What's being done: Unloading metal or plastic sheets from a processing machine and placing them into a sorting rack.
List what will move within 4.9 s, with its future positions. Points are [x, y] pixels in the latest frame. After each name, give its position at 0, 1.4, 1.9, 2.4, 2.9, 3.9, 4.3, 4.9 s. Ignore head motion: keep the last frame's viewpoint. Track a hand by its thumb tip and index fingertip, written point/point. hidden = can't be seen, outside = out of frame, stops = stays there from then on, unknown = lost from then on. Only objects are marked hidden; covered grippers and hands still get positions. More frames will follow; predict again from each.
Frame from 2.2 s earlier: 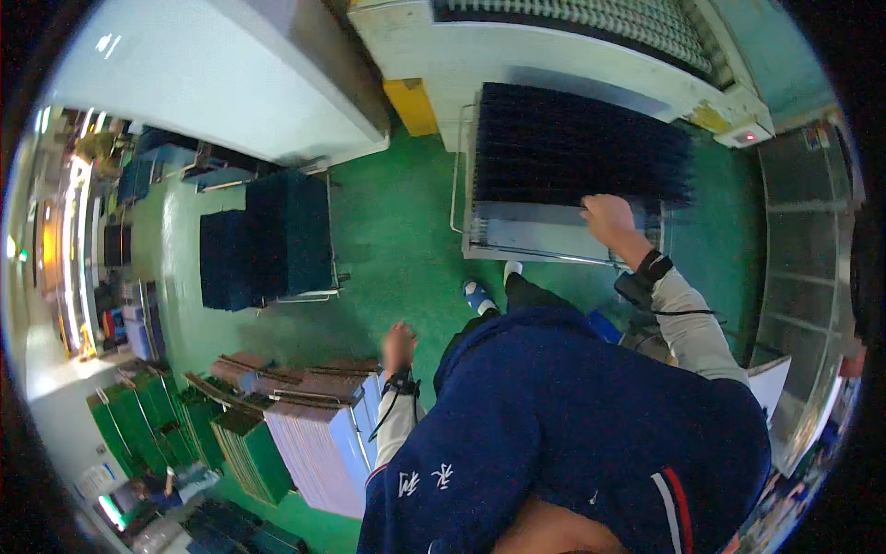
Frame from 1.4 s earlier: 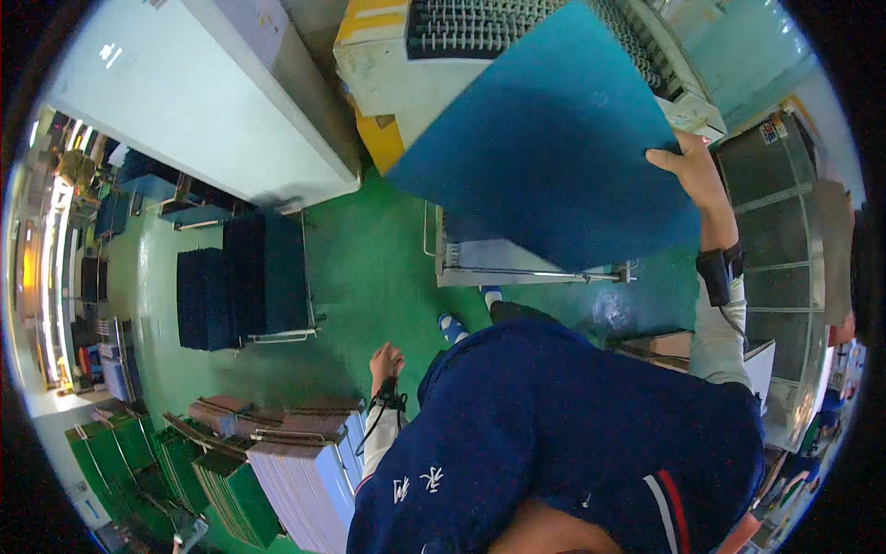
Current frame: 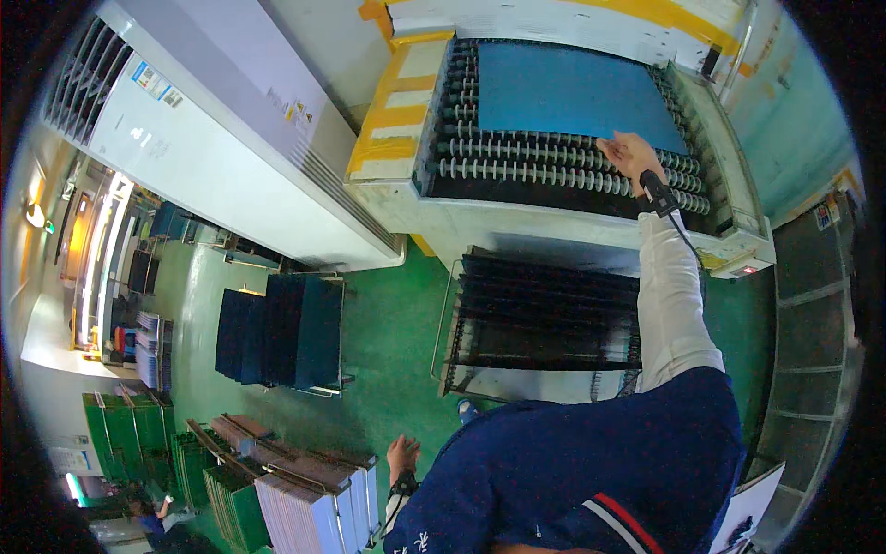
blue rectangular sheet: hidden [449, 432] [476, 405] [472, 421] [573, 289] [600, 206] [596, 182] [591, 172]
left hand: [401, 436]/[404, 437] [404, 452]/[408, 449] [405, 453]/[407, 451] [404, 451]/[406, 450] [411, 428]/[413, 427] [412, 425]/[415, 424] [415, 425]/[417, 424] [418, 433]/[420, 431]
right hand: [613, 137]/[610, 141] [539, 379]/[538, 365] [562, 360]/[566, 345] [584, 364]/[588, 339] [702, 322]/[706, 303] [639, 246]/[638, 244] [620, 232]/[617, 238] [619, 222]/[614, 229]

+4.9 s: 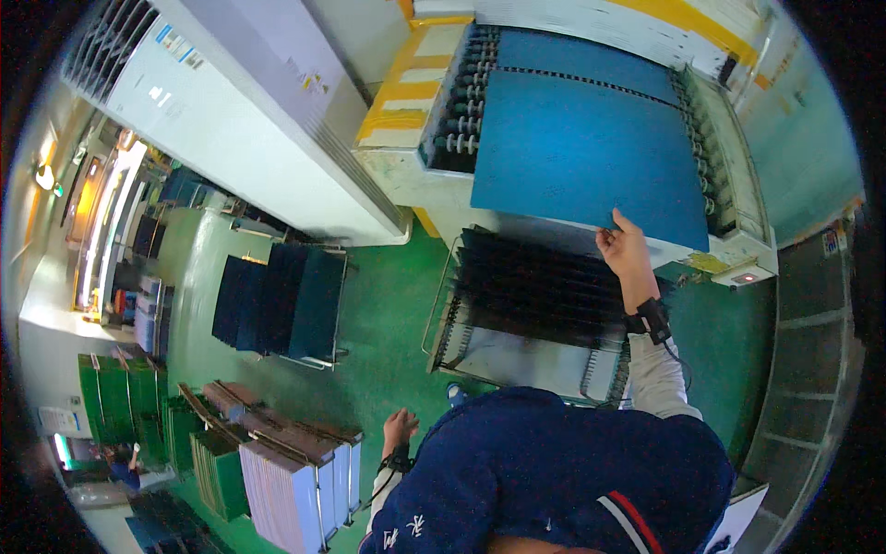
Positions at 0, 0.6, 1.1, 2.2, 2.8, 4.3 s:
blue rectangular sheet: [588, 152] [558, 183] [319, 408] stops
blue rectangular sheet: hidden [514, 326] [522, 323] [531, 314] stops
right hand: [618, 211]/[613, 218] [624, 191]/[614, 197] [535, 317]/[533, 305] [558, 333]/[561, 320] [553, 330]/[559, 312] [551, 330]/[557, 312]

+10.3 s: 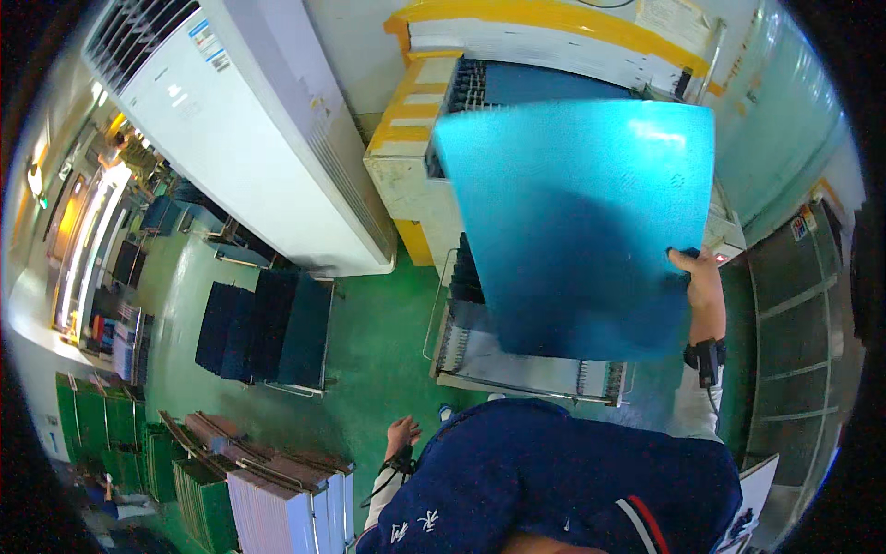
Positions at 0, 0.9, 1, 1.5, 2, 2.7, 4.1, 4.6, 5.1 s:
blue rectangular sheet: [581, 229] [590, 155] [590, 151] [591, 145] [586, 153] [573, 119] stops
right hand: [674, 253]/[672, 241] [605, 217]/[602, 219] [602, 214]/[599, 219] [598, 208]/[597, 217] [592, 209]/[587, 217] [546, 329]/[548, 315] stops

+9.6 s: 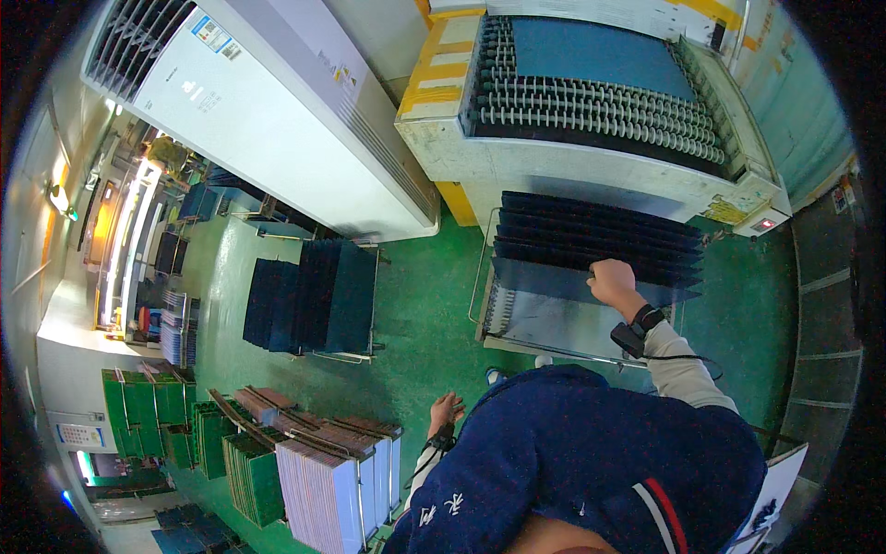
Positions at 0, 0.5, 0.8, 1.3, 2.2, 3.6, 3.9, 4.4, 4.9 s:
blue rectangular sheet: [587, 281] [586, 281] [586, 282] [598, 273] [604, 150] [607, 118] [602, 112] stops
right hand: [593, 282]/[597, 276] [593, 284]/[596, 273] [592, 284]/[596, 278] [617, 273]/[619, 260] [672, 189]/[665, 186] [636, 164]/[630, 171] [594, 221]/[592, 229] [586, 273]/[591, 261] [596, 268]/[599, 253]

